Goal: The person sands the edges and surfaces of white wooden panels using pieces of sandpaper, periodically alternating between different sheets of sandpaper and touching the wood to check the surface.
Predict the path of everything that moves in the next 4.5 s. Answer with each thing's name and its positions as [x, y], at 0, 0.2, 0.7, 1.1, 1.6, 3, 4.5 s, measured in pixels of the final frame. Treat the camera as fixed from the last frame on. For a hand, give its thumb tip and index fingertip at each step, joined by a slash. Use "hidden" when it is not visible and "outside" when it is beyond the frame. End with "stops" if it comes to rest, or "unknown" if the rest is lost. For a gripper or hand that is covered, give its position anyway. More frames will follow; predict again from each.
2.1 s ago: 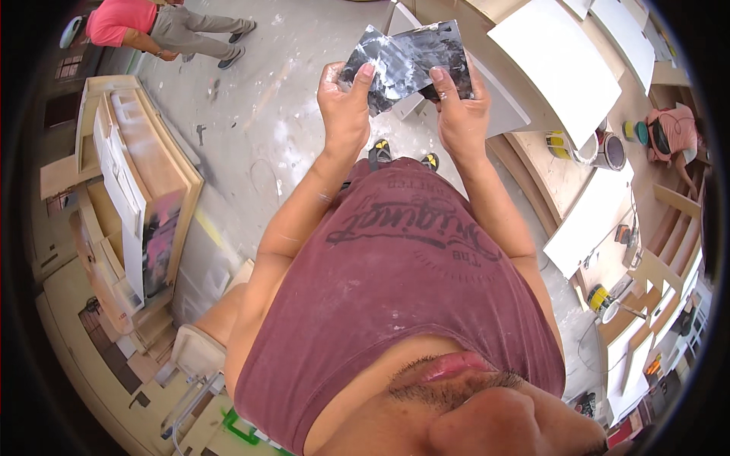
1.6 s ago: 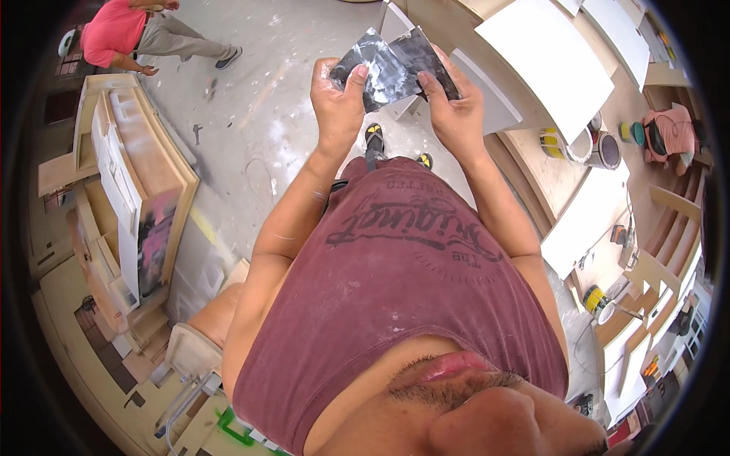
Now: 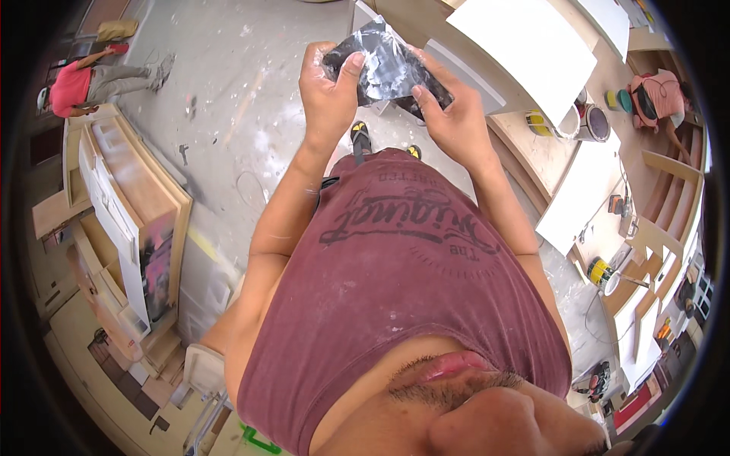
dark sheet with white smears: [372, 63] [369, 69] [354, 55] [361, 44] [365, 53] [359, 48] [365, 54]
dark sheet with white smears: [424, 87] [417, 98] [412, 79] [427, 47] [423, 57] [415, 60] [428, 48]
left hand: [362, 55]/[345, 54] [365, 59]/[347, 55] [337, 49]/[324, 48] [355, 47]/[341, 45] [362, 49]/[349, 44] [360, 43]/[339, 36] [368, 52]/[342, 42]
right hand: [420, 89]/[415, 54] [417, 99]/[407, 67] [406, 82]/[404, 55] [420, 65]/[427, 41] [412, 54]/[407, 45] [402, 59]/[400, 47] [405, 58]/[404, 55]

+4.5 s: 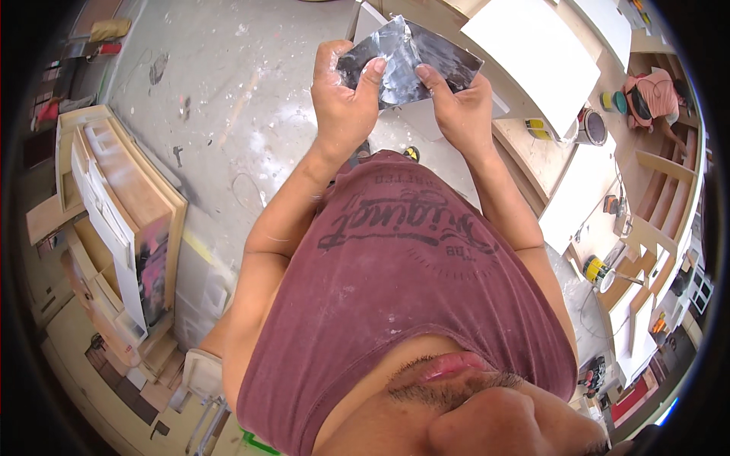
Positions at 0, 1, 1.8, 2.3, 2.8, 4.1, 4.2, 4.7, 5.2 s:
dark sheet with white smears: [382, 63] [397, 71] [394, 60] [383, 49] [391, 64] [372, 48] [357, 48] [377, 85] [357, 88]
dark sheet with white smears: [445, 59] [433, 93] [447, 63] [451, 58] [431, 82] [439, 78] [457, 71] [421, 82] [435, 81]
left hand: [386, 61]/[358, 49] [395, 66]/[375, 47] [385, 53]/[374, 50] [386, 43]/[363, 37] [395, 58]/[373, 43] [358, 40]/[347, 35] [325, 46]/[325, 36] [378, 90]/[364, 65] [327, 66]/[339, 68]
right hand: [422, 69]/[420, 65] [413, 83]/[406, 83] [472, 58]/[433, 48] [434, 60]/[426, 44] [414, 83]/[409, 82] [434, 70]/[438, 52] [472, 56]/[478, 50] [424, 59]/[430, 65] [434, 56]/[435, 58]

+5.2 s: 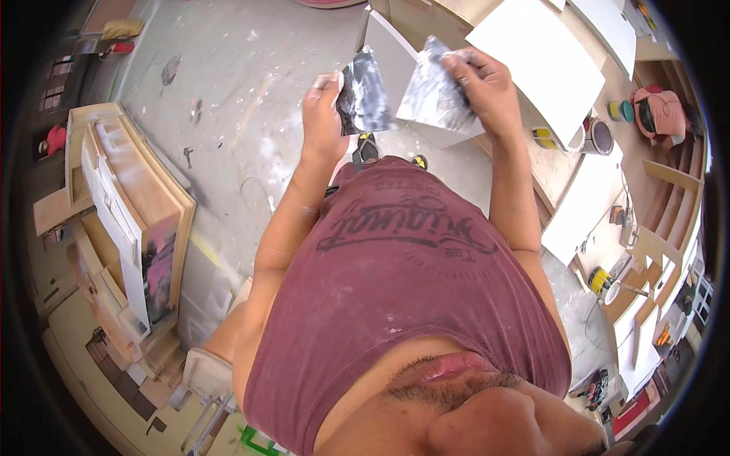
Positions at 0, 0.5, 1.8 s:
dark sheet with white smears: [364, 95] [364, 117] [247, 100]
dark sheet with white smears: [439, 89] [399, 88] [290, 39]
left hand: [335, 73]/[347, 75] [375, 93]/[395, 109] [223, 100]/[232, 100]
right hand: [439, 64]/[439, 66] [377, 75]/[391, 62] [283, 29]/[292, 30]

